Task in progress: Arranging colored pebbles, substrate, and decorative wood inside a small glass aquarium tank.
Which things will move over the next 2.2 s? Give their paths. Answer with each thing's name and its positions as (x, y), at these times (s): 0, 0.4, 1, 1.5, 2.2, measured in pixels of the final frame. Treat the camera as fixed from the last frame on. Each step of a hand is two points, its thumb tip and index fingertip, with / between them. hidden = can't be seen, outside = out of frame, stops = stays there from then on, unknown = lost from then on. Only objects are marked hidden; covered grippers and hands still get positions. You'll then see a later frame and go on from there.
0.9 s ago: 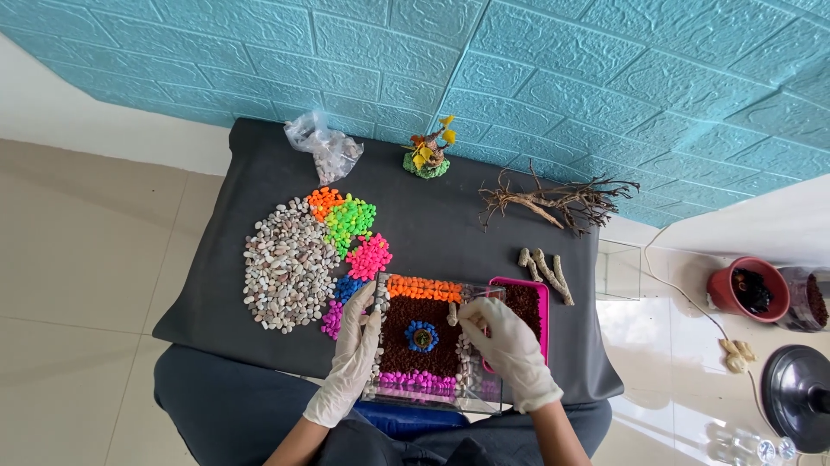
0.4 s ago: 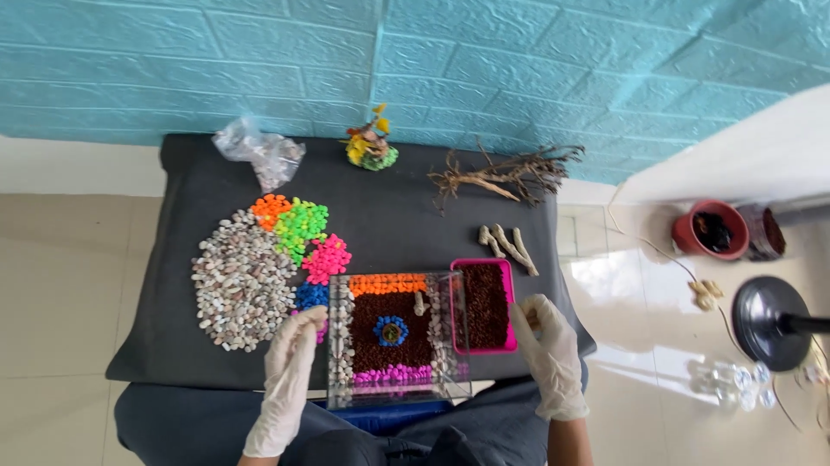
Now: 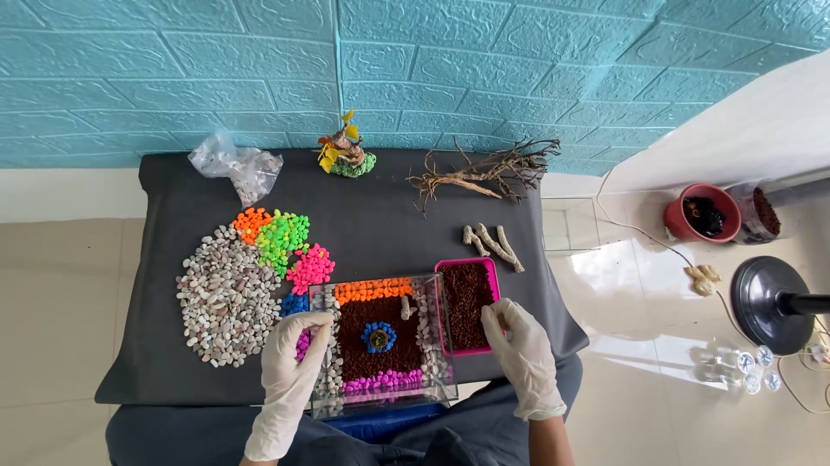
left hand: (329, 330)/(328, 319) (337, 328)/(341, 315) (390, 311)/(399, 307) (379, 304)/(398, 314) (418, 339)/(416, 305)
right hand: (488, 312)/(495, 335) (491, 310)/(486, 314) (518, 319)/(510, 313) (538, 335)/(532, 325) (464, 299)/(461, 282)

